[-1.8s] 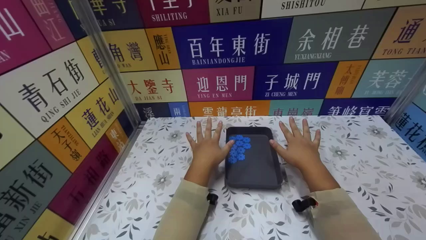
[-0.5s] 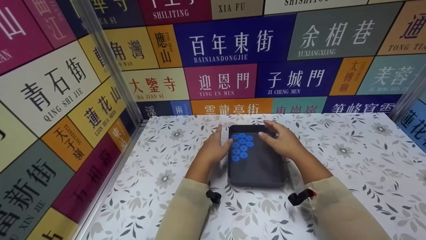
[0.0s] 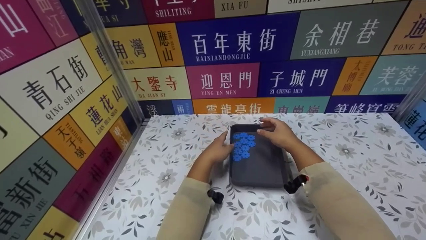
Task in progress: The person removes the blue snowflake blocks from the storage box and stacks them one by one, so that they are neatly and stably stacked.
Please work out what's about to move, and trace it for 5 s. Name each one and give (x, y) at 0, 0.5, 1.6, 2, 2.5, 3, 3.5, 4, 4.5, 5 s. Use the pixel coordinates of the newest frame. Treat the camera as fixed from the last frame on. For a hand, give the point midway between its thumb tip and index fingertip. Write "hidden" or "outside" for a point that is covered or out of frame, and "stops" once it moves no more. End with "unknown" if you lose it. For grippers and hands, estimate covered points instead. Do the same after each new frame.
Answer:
blue snowflake block: (252, 143) (252, 143) (252, 143) (252, 143) (250, 143) (250, 140) (257, 131) (279, 133) (293, 139) (294, 144)
left hand: (234, 134) (236, 142) stops
right hand: (262, 123) (258, 126) (255, 139) (255, 141) (255, 140) (255, 135) (262, 126) (286, 127) (300, 133) (299, 137)

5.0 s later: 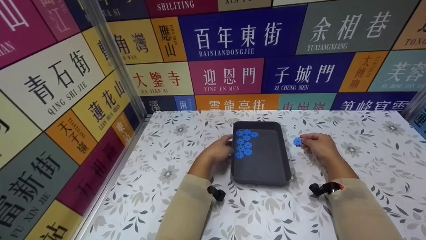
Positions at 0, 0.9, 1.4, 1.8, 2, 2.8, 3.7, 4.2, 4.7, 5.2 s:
blue snowflake block: (254, 135) (254, 135) (254, 135) (254, 135) (254, 135) (254, 135) (254, 134) (256, 133) (255, 124) (259, 115)
right hand: (304, 135) (303, 131) (286, 124) (273, 118) (267, 115) (260, 124) (259, 130) (259, 129) (260, 118) (266, 110)

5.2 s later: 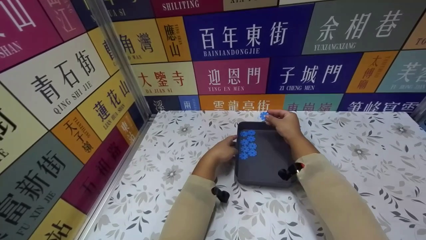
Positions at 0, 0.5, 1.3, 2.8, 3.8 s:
blue snowflake block: (264, 116) (284, 120) (303, 141) stops
right hand: (271, 111) (291, 115) (310, 135) (309, 135) (274, 128)

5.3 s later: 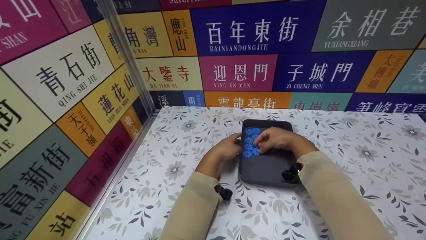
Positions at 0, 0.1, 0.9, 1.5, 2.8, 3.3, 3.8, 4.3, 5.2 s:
blue snowflake block: (256, 151) (256, 151) (257, 151) (256, 149) (306, 137) (309, 142) stops
right hand: (261, 146) (261, 147) (261, 149) (262, 146) (312, 132) (317, 136) (317, 137) (317, 137) (297, 132)

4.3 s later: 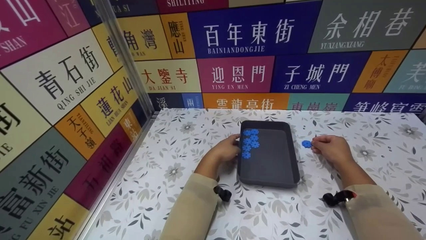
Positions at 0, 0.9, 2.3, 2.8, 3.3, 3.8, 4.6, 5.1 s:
right hand: (315, 138) (295, 133) (261, 118) (257, 132) (259, 140) (259, 142) (259, 138) (259, 130)

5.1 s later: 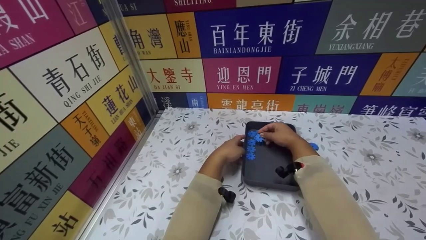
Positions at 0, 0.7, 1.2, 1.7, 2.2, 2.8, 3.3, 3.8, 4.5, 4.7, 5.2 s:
blue snowflake block: (259, 137) (258, 125) (289, 129) (310, 137) (312, 145) stops
right hand: (264, 131) (264, 118) (295, 122) (316, 131) (319, 138) (319, 137) (306, 129) (293, 125) (273, 110) (273, 110) (267, 125)

